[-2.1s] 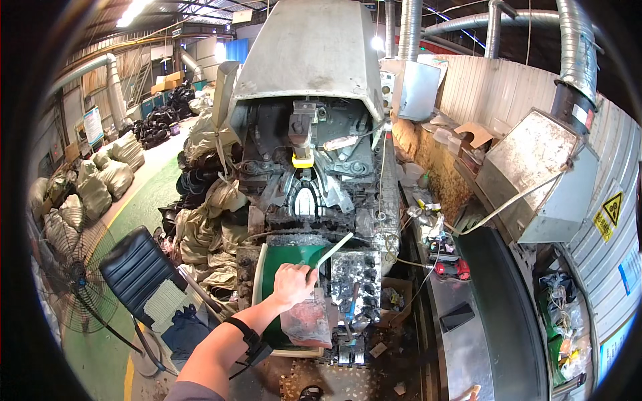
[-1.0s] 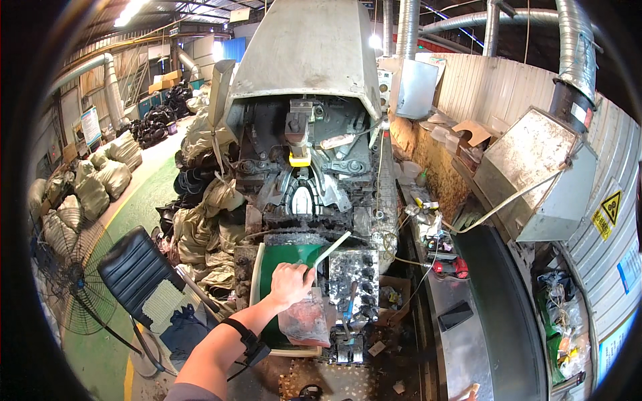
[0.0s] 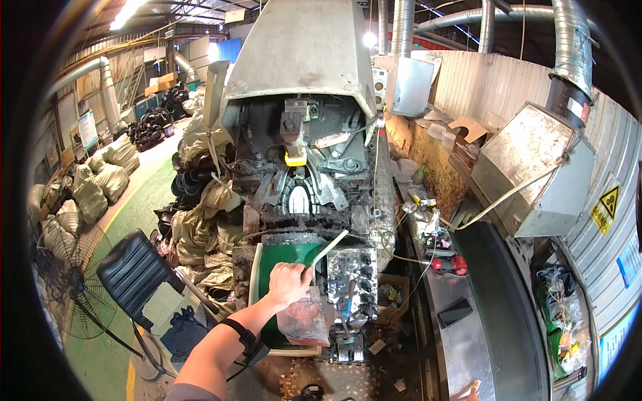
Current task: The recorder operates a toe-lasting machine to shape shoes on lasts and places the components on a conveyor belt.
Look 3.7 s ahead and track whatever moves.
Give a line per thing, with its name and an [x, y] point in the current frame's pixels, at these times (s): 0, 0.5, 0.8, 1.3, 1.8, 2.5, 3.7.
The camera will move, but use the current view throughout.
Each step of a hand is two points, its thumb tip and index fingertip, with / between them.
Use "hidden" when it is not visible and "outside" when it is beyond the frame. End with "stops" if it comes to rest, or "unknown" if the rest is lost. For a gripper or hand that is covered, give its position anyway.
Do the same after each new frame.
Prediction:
left hand: [311, 270]/[302, 276] [310, 270]/[301, 276] [310, 270]/[301, 275] [310, 270]/[301, 276] [310, 270]/[301, 275] [310, 271]/[302, 275] [255, 288]/[249, 275]

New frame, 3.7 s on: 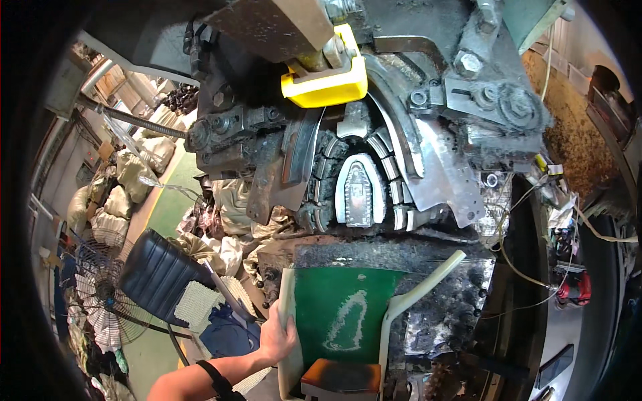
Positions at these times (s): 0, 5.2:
left hand: [290, 318]/[280, 299] [302, 332]/[294, 309]

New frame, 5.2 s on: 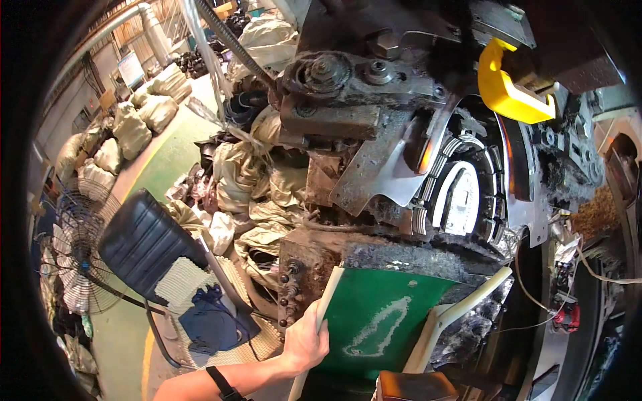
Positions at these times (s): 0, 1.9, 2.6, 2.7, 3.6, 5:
left hand: [325, 325]/[320, 300] [322, 320]/[315, 294] [301, 317]/[292, 296] stops

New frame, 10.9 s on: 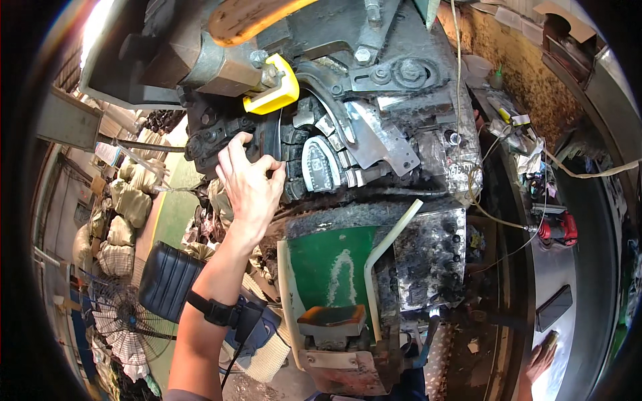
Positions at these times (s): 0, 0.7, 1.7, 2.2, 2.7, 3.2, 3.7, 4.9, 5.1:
left hand: [281, 168]/[273, 167] [280, 168]/[272, 165] [280, 167]/[273, 165] [301, 269]/[294, 274] [312, 288]/[307, 292] [313, 287]/[308, 292] [307, 287]/[301, 292] [603, 196]/[613, 200] [603, 228]/[600, 226]
right hand: [541, 349]/[553, 340] [540, 350]/[552, 341] [540, 350]/[552, 341] [540, 348]/[552, 338] [541, 347]/[553, 337] [541, 345]/[553, 335] [537, 344]/[551, 332] [548, 387]/[554, 390] [572, 353]/[567, 367]

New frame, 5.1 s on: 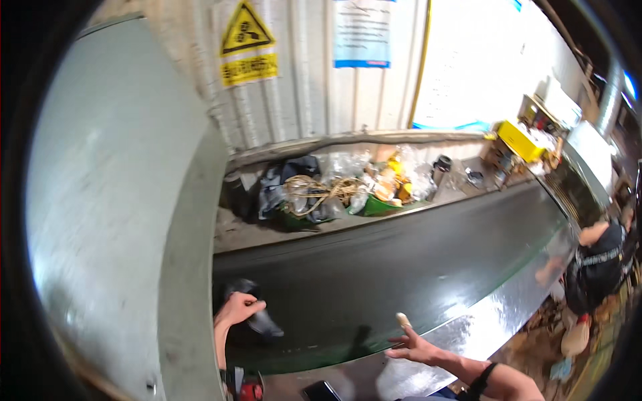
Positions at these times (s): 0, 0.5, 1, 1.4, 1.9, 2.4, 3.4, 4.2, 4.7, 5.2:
black leather shoe upper: [255, 312] [363, 319] [432, 325] [462, 349] [401, 373] [408, 382] hidden hidden hidden hidden
green shoe last: hidden hidden [324, 362] [409, 379] [437, 390] [448, 393] hidden hidden hidden hidden
left hand: [244, 299]/[242, 300] [221, 333]/[195, 324] [338, 387]/[337, 369] [438, 380]/[437, 373] [358, 349]/[355, 351] [388, 360]/[366, 366] unknown
right hand: [390, 353]/[405, 323] [395, 320]/[400, 308] [471, 327]/[454, 323] [501, 344]/[496, 329] outside/[455, 362] outside/[441, 382] unknown

